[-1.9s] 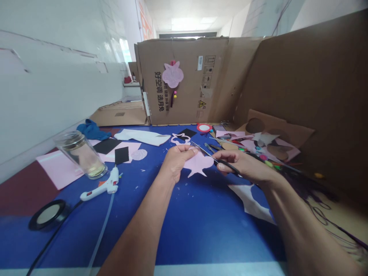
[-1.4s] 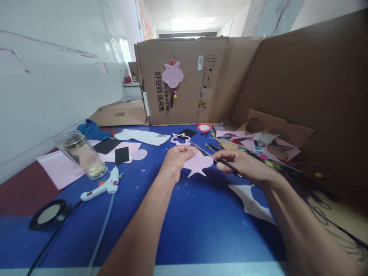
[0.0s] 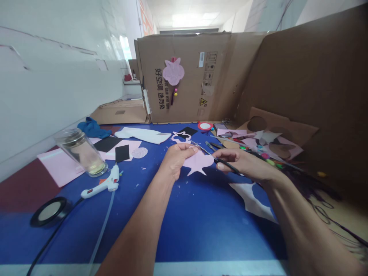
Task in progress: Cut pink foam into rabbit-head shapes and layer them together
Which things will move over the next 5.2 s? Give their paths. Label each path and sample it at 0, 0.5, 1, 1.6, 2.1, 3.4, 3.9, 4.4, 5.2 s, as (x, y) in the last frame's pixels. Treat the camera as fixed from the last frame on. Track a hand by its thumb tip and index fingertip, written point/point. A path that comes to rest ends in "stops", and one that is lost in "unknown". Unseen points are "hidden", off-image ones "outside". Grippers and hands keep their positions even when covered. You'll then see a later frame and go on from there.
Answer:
pink foam rabbit-head cutout: (198, 160) (197, 160) (196, 162) (194, 167) (194, 168) (195, 157) (197, 149) (196, 147) (204, 147)
black-handled scissors: (216, 158) (216, 157) (217, 160) (219, 167) (218, 170) (211, 165) (217, 167) stops
left hand: (200, 149)/(199, 149) (200, 149)/(198, 150) (200, 151)/(198, 152) (200, 157)/(198, 157) (200, 158)/(198, 158) (199, 146)/(194, 147) (194, 138)/(193, 143) (194, 147)/(194, 144) (202, 144)/(198, 147)
right hand: (214, 168)/(212, 165) (213, 166)/(211, 164) (215, 167)/(212, 165) (219, 175)/(215, 169) (218, 175)/(216, 170) (215, 166)/(205, 162) (206, 151)/(207, 151) (211, 151)/(204, 149) (209, 147)/(212, 148)

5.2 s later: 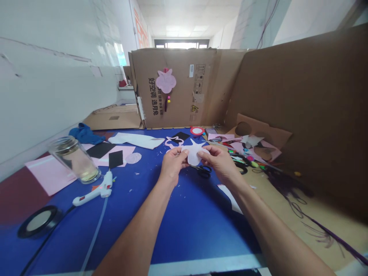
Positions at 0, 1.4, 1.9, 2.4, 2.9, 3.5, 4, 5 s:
pink foam rabbit-head cutout: (194, 153) (194, 157) (197, 161) (196, 159) (193, 162) (196, 161) (194, 156) (192, 156)
left hand: (192, 149)/(189, 152) (195, 152)/(192, 155) (200, 156)/(195, 159) (198, 154)/(193, 156) (193, 148)/(191, 157) (198, 153)/(193, 158) (194, 152)/(188, 155) (192, 152)/(186, 154)
right hand: (198, 152)/(201, 153) (197, 155)/(198, 154) (200, 151)/(202, 154) (197, 153)/(199, 155) (196, 157)/(199, 159) (197, 155)/(199, 158) (209, 141)/(202, 151) (200, 151)/(202, 158)

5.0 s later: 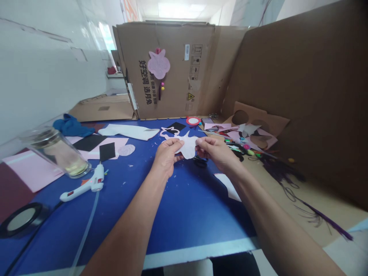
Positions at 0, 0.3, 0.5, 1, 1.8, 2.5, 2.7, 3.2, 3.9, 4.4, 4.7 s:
pink foam rabbit-head cutout: (187, 146) (187, 145) (187, 145) (184, 143) (182, 142) (182, 141) (183, 140) (177, 135) (169, 134) (172, 134) (173, 134)
black-handled scissors: (198, 160) (198, 160) (198, 160) (198, 160) (198, 160) (198, 160) (198, 160) (198, 160) (191, 157) (167, 156) (165, 159)
left hand: (187, 141)/(180, 144) (186, 140)/(180, 143) (185, 140)/(180, 143) (182, 139)/(177, 142) (180, 138)/(176, 141) (180, 137)/(175, 141) (181, 137)/(176, 141) (182, 139)/(179, 140) (172, 137)/(170, 137) (175, 137)/(171, 138) (176, 137)/(172, 138)
right hand: (195, 139)/(198, 147) (192, 141)/(196, 150) (190, 145)/(196, 151) (188, 147)/(191, 154) (183, 161)/(186, 159) (182, 158)/(186, 157) (184, 153)/(188, 155) (196, 150)/(197, 150) (200, 162)/(195, 155) (182, 159)/(179, 151) (177, 161)/(177, 151)

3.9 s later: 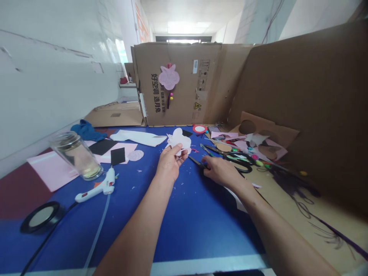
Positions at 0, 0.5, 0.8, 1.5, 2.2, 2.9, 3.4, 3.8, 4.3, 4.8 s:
black-handled scissors: (201, 165) (184, 163) (182, 166) (173, 156) stops
right hand: (208, 170)/(203, 163) (191, 166)/(187, 158) (187, 168)/(185, 158) (185, 161)/(186, 161) stops

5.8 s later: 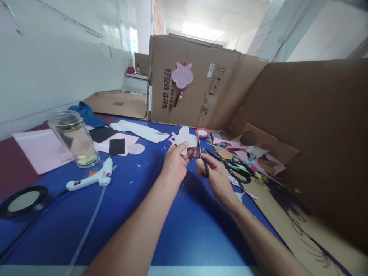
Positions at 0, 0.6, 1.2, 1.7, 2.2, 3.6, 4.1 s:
right hand: (196, 160)/(192, 158) (195, 160)/(192, 159) (202, 162)/(195, 160) (202, 164)/(195, 161) (201, 165)/(195, 161) stops

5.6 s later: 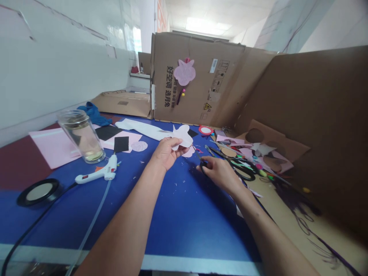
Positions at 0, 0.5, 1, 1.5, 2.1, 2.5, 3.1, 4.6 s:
pink foam rabbit-head cutout: (182, 137) (183, 138) (184, 145) (188, 147) (188, 148) (188, 148) (188, 147) (194, 149)
black-handled scissors: (202, 163) (198, 169) (212, 174) (210, 172) (209, 172) (209, 172) (208, 171) (198, 175)
left hand: (184, 141)/(183, 138) (185, 142)/(182, 140) (185, 149)/(190, 144) (188, 152)/(193, 147) (189, 153)/(193, 148) (189, 153)/(193, 147) (188, 152)/(193, 146) (195, 154)/(195, 152)
right hand: (198, 166)/(198, 163) (199, 175)/(199, 171) (213, 184)/(207, 180) (211, 181)/(204, 177) (210, 181)/(204, 178) (210, 181)/(203, 178) (209, 181)/(203, 178) (203, 174)/(197, 168)

